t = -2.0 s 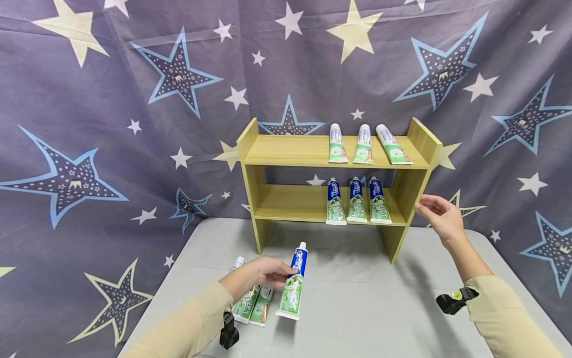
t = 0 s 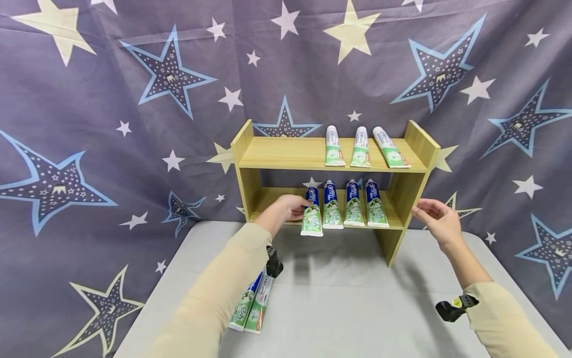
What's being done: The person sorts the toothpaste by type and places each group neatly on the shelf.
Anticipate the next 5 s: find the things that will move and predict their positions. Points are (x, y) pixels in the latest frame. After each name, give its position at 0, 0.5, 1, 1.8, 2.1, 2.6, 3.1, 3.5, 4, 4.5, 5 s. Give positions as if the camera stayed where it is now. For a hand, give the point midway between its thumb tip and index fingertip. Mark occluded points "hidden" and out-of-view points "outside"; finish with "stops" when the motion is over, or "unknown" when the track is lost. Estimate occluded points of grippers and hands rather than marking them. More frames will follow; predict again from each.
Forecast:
left hand: (306, 205) (302, 199) (303, 198) (298, 195) (300, 194) (296, 197) (282, 214) (267, 249) (257, 279) (264, 286) (266, 290)

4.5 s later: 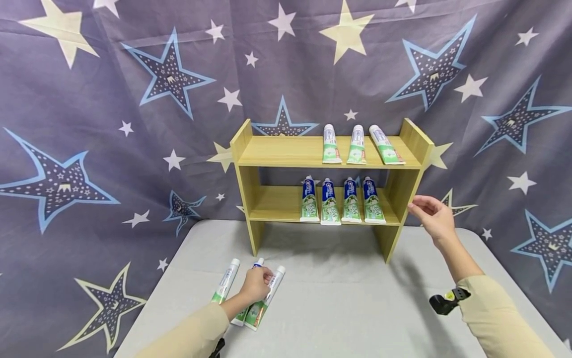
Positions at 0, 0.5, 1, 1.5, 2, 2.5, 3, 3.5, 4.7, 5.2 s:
white and green toothpaste tube: (265, 297) (267, 298) (273, 303) (289, 301) (297, 291) (301, 280) (303, 264) (305, 239) (297, 200) (300, 169)
left hand: (263, 282) (265, 286) (272, 293) (289, 290) (296, 281) (301, 268) (302, 252) (303, 228) (297, 190) (297, 160)

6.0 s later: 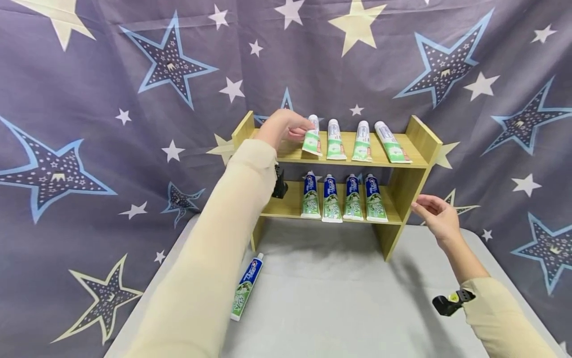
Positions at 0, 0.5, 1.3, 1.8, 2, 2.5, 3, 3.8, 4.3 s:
left hand: (307, 130) (292, 127) (298, 139) (284, 161) (277, 183) (264, 235) (253, 265) (245, 273) (247, 276)

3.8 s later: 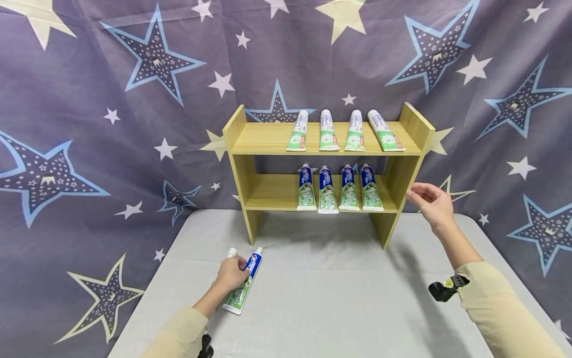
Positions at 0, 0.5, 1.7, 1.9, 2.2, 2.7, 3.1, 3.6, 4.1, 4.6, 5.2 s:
blue and green toothpaste tube: (243, 282) (246, 283) (249, 285) (250, 285) (255, 284) (262, 283) (265, 281) (266, 275) (269, 264) (269, 247) (272, 221)
left hand: (243, 267) (245, 271) (248, 273) (250, 272) (253, 272) (260, 272) (263, 270) (264, 266) (267, 254) (267, 237) (270, 212)

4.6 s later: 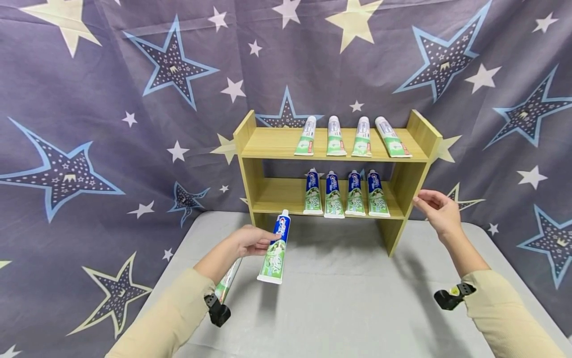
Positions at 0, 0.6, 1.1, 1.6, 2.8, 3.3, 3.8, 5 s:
blue and green toothpaste tube: (275, 249) (279, 223) (291, 205) (292, 198) (290, 191) stops
left hand: (274, 239) (277, 215) (291, 199) (288, 190) (279, 181) (280, 186) (277, 205) (225, 268)

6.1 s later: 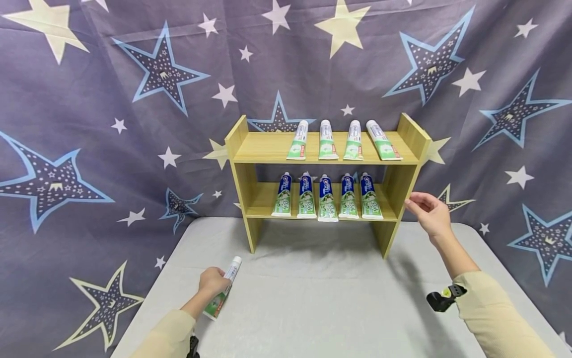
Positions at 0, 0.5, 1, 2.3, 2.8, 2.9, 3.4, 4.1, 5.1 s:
white and green toothpaste tube: (223, 287) (225, 288) (232, 289) (260, 264) (260, 238) (262, 235) (265, 227) (265, 206) (269, 156)
left hand: (221, 282) (223, 282) (230, 281) (262, 250) (262, 224) (263, 222) (265, 215) (267, 195) (268, 147)

